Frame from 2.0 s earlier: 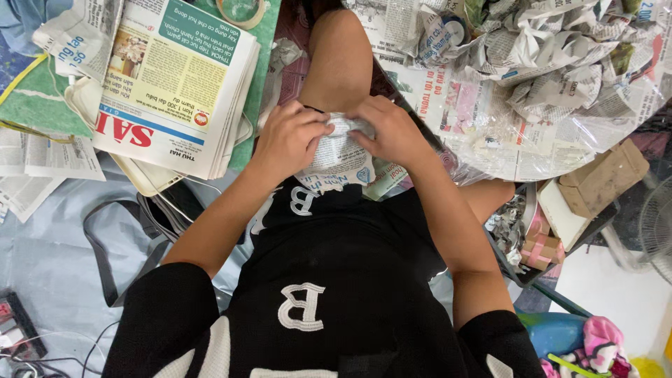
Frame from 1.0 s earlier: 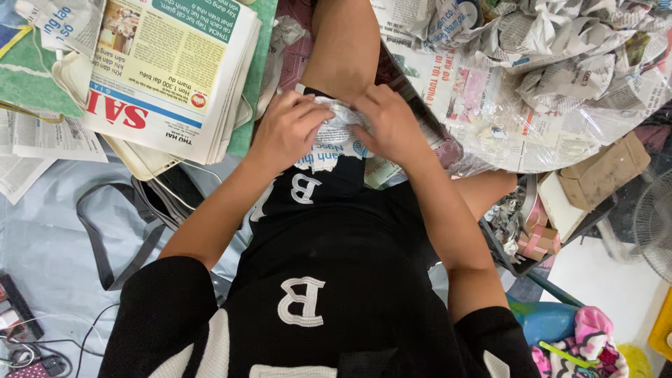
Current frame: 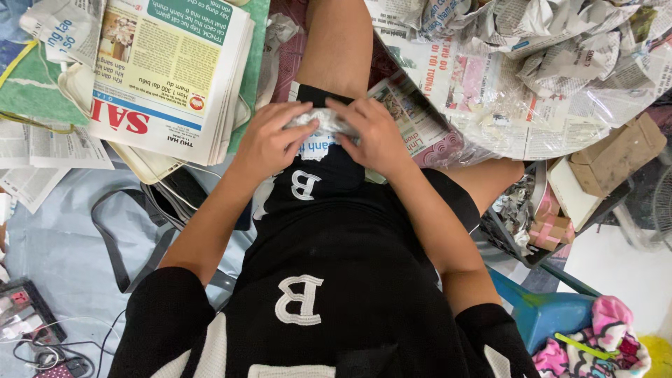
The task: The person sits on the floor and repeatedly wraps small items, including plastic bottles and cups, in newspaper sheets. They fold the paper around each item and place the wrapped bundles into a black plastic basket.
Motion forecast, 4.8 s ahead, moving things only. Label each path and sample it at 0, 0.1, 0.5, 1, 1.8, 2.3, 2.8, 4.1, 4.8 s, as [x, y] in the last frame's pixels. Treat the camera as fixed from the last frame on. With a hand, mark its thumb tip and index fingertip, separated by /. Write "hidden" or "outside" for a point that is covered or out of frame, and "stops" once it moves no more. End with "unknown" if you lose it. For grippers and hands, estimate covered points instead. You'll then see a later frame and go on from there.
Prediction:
small newspaper-wrapped bundle: [320, 126] [321, 128] [320, 139] [323, 145] [523, 32] outside outside outside outside
left hand: [308, 135]/[319, 119] [308, 137]/[319, 118] [312, 154]/[317, 150] [320, 145]/[322, 126] outside outside outside outside unknown
right hand: [340, 137]/[329, 108] [339, 139]/[328, 111] [341, 151]/[332, 130] [344, 163]/[343, 146] [519, 140]/[559, 118] [519, 123]/[540, 98] [504, 110]/[520, 87] [303, 102]/[299, 64] [305, 105]/[307, 66]

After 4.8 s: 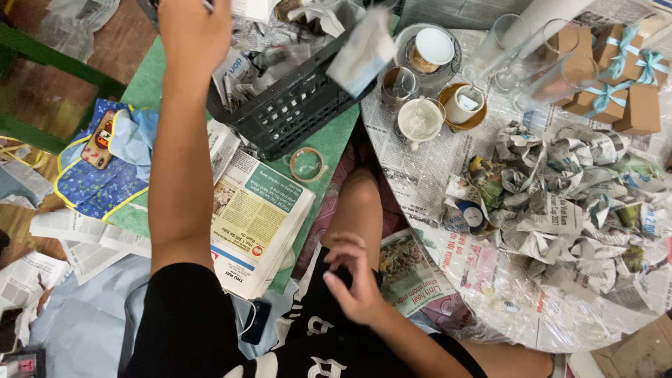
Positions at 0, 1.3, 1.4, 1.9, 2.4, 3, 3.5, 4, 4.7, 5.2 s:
Saigon newspaper sheet: hidden [305, 199] [310, 203] [374, 275] [396, 301] [393, 322] [371, 303] [399, 314] [391, 310] [378, 283]
right hand: [330, 270]/[338, 243] [310, 131]/[308, 101] [324, 184]/[314, 161] [385, 284]/[397, 257] [410, 314]/[425, 296] [397, 341]/[417, 325] [431, 339]/[436, 334] [413, 327]/[416, 321] [402, 320]/[413, 325] [424, 307]/[431, 308]

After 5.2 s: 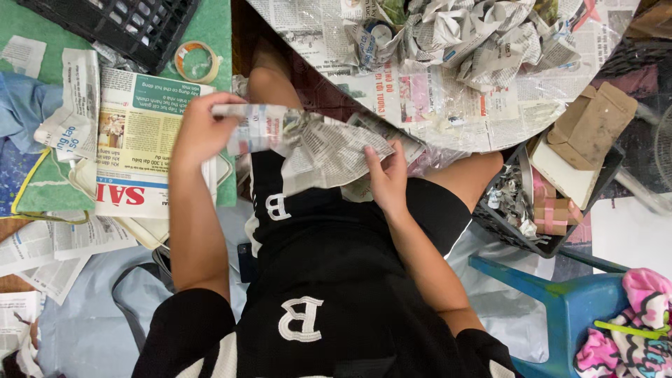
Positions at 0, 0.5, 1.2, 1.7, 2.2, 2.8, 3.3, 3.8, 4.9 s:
Saigon newspaper sheet: [313, 147] [281, 139] [279, 160] [278, 155] [280, 158] [281, 166] [273, 162] [267, 158] [277, 140]
clear drinking glass: hidden hidden hidden hidden outside [289, 112] [290, 113] [289, 117] [291, 104]
left hand: [241, 116]/[246, 105] [284, 103]/[262, 74] [323, 162]/[313, 125] [326, 163]/[318, 129] [325, 161]/[319, 130] [295, 145]/[293, 136] [274, 130]/[268, 99] [274, 140]/[263, 99] [278, 125]/[265, 75]
right hand: [367, 149]/[375, 148] [333, 174]/[346, 153] [307, 65]/[314, 28] unknown

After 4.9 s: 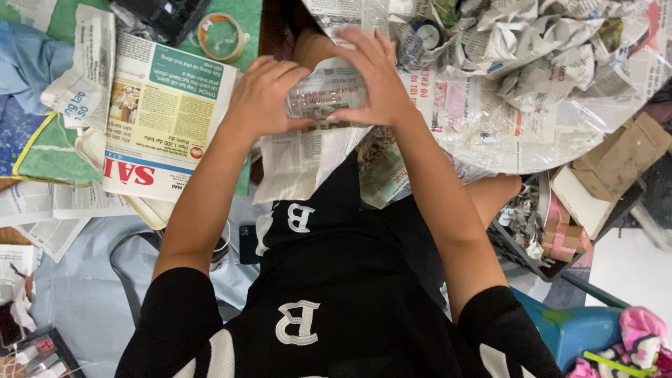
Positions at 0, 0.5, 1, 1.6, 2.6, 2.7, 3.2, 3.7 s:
Saigon newspaper sheet: [310, 142] [299, 144] [305, 147] [310, 148] [301, 187] [301, 189] [308, 206] [334, 189]
left hand: [311, 125]/[307, 71] [313, 125]/[314, 85] [309, 134]/[307, 120] [305, 156]/[307, 116] [295, 204]/[303, 197] [288, 198]/[282, 184] [296, 210]/[290, 171] [304, 169]/[321, 151]
right hand: [330, 118]/[337, 54] [333, 106]/[332, 93] [330, 133]/[321, 96] [333, 156]/[325, 108] [326, 206]/[316, 176] [326, 205]/[316, 177] [320, 224]/[325, 201] [351, 220]/[382, 193]

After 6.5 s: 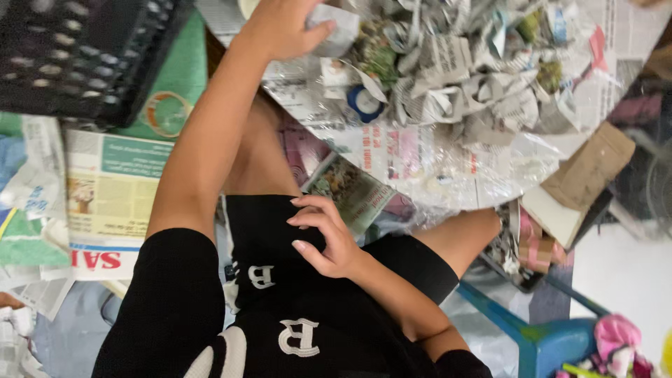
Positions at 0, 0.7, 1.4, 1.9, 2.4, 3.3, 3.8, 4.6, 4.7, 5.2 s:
newspaper piece with blue headline: hidden hidden hidden hidden hidden [265, 191] [316, 224] [293, 252] [262, 229] [271, 247]
right hand: [297, 242]/[294, 221] [233, 261]/[219, 225] [225, 262]/[212, 231] [223, 264]/[209, 241] [222, 267]/[207, 246] [275, 214]/[271, 195] [335, 222]/[331, 214] [381, 233]/[355, 208] [368, 251]/[355, 217] [312, 241]/[314, 224]

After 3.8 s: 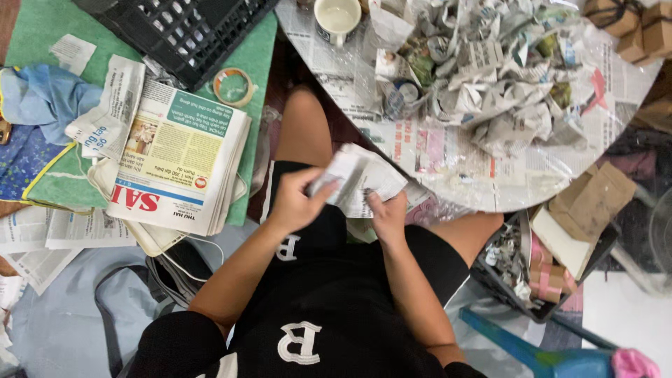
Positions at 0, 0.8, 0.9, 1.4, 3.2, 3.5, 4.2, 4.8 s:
newspaper piece with blue headline: [359, 181] [343, 194] [322, 164] [319, 194] [298, 173] [296, 170] [300, 167] [303, 180]
left hand: [336, 184]/[334, 171] [304, 197]/[296, 198] [304, 191]/[289, 198] [310, 192]/[305, 181] [331, 186]/[320, 180] [330, 186]/[330, 167] [333, 201]/[339, 164] [331, 209]/[341, 177]
right hand: [372, 187]/[368, 181] [420, 186]/[395, 168] [412, 192]/[398, 170] [353, 196]/[356, 182] unknown

